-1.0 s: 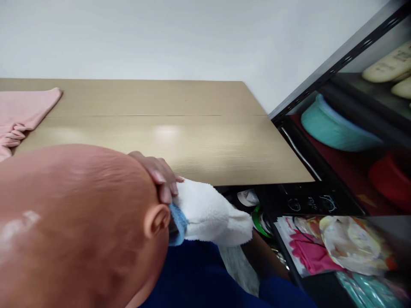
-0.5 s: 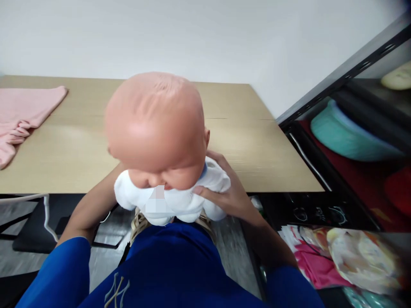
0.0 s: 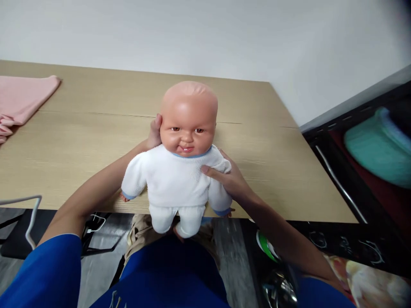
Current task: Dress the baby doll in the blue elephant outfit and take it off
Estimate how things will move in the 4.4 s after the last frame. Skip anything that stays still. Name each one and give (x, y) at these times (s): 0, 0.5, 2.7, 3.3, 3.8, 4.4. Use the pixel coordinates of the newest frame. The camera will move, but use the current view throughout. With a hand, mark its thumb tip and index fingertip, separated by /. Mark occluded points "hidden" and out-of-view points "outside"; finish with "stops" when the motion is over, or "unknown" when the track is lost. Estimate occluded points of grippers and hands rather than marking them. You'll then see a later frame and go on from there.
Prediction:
baby doll in white clothes: (180, 171) (179, 158) (180, 148) (179, 144) (180, 143) (183, 131)
left hand: (156, 108)/(191, 117) (164, 97)/(181, 100) (177, 97)/(183, 105) (175, 104)/(167, 103) (169, 130)/(166, 121) (179, 126)/(177, 114)
right hand: (198, 166)/(200, 152) (205, 148)/(206, 134) (205, 149)/(209, 133) (204, 147)/(209, 131) (200, 144)/(205, 130) (199, 141)/(201, 123)

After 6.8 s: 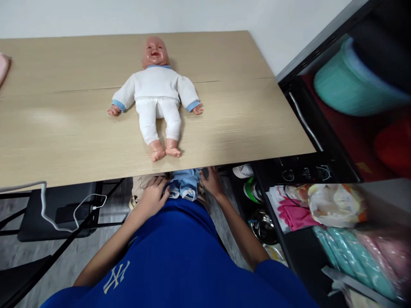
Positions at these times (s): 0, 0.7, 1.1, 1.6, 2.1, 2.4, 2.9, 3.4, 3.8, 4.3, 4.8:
blue elephant overalls: (184, 184) (191, 185) (178, 190) (178, 186) (173, 175) (168, 168) (162, 173) (165, 166) (164, 163) (159, 160) (168, 153)
left hand: (168, 186)/(171, 180) (192, 185)/(189, 177) (173, 181)/(162, 166) (166, 189)/(147, 148) (161, 166)/(158, 160) (166, 174)/(160, 165) (156, 154)/(164, 150) (144, 160)/(153, 156) (147, 168)/(158, 163) (144, 155)/(150, 154) (151, 153)/(144, 150)
right hand: (199, 172)/(199, 168) (191, 181)/(189, 172) (187, 182)/(181, 173) (193, 170)/(182, 166) (176, 181)/(183, 172) (172, 168)/(170, 162) (164, 179)/(154, 163) (164, 154)/(157, 150) (167, 155)/(156, 146) (158, 175)/(149, 151) (159, 150)/(159, 147)

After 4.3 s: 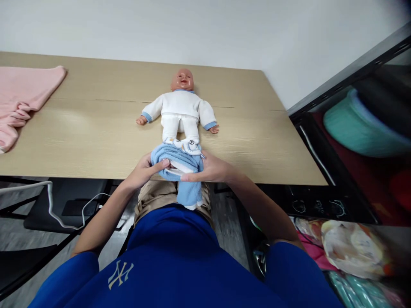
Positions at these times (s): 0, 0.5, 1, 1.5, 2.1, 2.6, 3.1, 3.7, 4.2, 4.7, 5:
blue elephant overalls: (181, 166) (185, 162) (182, 164) (183, 157) (184, 147) (186, 151) (190, 150) (194, 149) (191, 150) (191, 145) (191, 143)
left hand: (171, 159)/(172, 160) (169, 160)/(163, 156) (168, 164)/(164, 159) (166, 159)/(167, 146) (169, 151)/(169, 141) (180, 133)/(177, 118) (196, 130)/(194, 132) (199, 138)/(201, 142) (195, 148)/(192, 151) (197, 136)/(198, 142) (189, 137)/(191, 146)
right hand: (180, 178)/(171, 157) (178, 158)/(177, 155) (178, 166)/(171, 153) unknown

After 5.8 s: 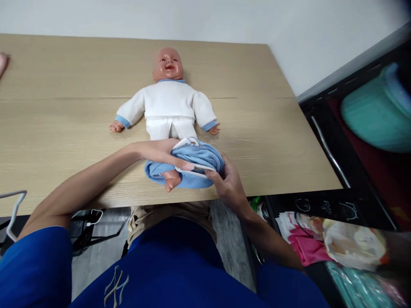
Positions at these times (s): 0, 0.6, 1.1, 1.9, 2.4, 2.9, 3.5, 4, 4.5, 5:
blue elephant overalls: (189, 163) (195, 174) (195, 171) (195, 166) (190, 163) (181, 156) (176, 152) (174, 140) (174, 135) (172, 136)
left hand: (196, 171)/(180, 174) (187, 175)/(188, 163) (187, 174)/(187, 156) (185, 165)/(183, 163) (197, 173)/(189, 161) (165, 158)/(158, 157) (158, 141)/(153, 142) (155, 122)/(151, 124) (157, 114)/(150, 119) (144, 108)/(139, 113)
right hand: (202, 166)/(201, 154) (204, 180)/(209, 175) (204, 173)/(207, 173) (203, 169)/(205, 162) (207, 172)/(201, 158) (199, 128)/(197, 134) (193, 129)/(194, 131) (191, 115)/(192, 117) (185, 106)/(189, 111) (188, 112)/(191, 116)

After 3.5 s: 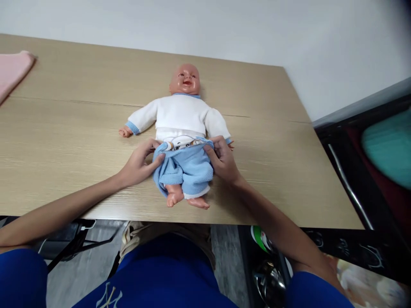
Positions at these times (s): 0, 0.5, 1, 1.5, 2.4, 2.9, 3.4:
blue elephant overalls: (184, 168) (183, 154) (183, 149) (181, 149) (182, 147) (184, 143) (182, 143)
left hand: (168, 155)/(161, 155) (166, 135)/(161, 136) (169, 127)/(160, 130) (156, 120)/(150, 122) (160, 126)/(154, 131) (161, 120)/(158, 121) (157, 111)/(155, 118)
right hand: (204, 146)/(205, 147) (203, 131)/(204, 132) (198, 121)/(201, 126) (201, 128)/(203, 131) (208, 127)/(209, 134) (207, 125)/(207, 128) unknown

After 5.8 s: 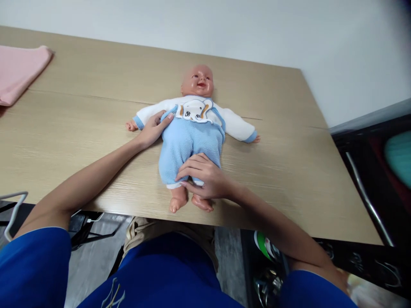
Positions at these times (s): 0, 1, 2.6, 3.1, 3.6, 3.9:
left hand: (174, 114)/(171, 123) (164, 113)/(165, 118) (158, 102)/(159, 109) (170, 93)/(165, 101) unknown

